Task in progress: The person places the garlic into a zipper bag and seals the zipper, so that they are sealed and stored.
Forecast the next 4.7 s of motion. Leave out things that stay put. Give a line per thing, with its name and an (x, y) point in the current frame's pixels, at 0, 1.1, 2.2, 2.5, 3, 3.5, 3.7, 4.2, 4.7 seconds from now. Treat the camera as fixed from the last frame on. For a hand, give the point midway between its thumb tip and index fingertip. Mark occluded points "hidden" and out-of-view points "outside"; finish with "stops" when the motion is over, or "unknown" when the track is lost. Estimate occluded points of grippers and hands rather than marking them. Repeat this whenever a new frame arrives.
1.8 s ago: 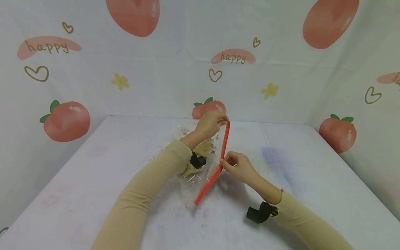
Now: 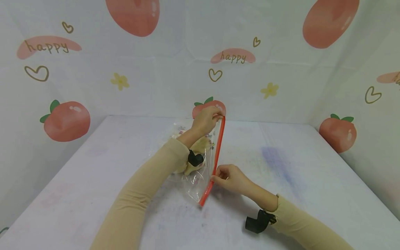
clear zipper bag of garlic with a red seal: (196, 161) (195, 159) (193, 156) (193, 157) (192, 153) (195, 154) (196, 154) (199, 155) (203, 157)
left hand: (222, 117) (219, 114) (216, 111) (217, 115) (181, 126) (159, 148) (160, 148) (162, 149) (164, 150)
right hand: (213, 182) (209, 193) (206, 195) (211, 173) (225, 164) (233, 153) (231, 150) (233, 152) (239, 153)

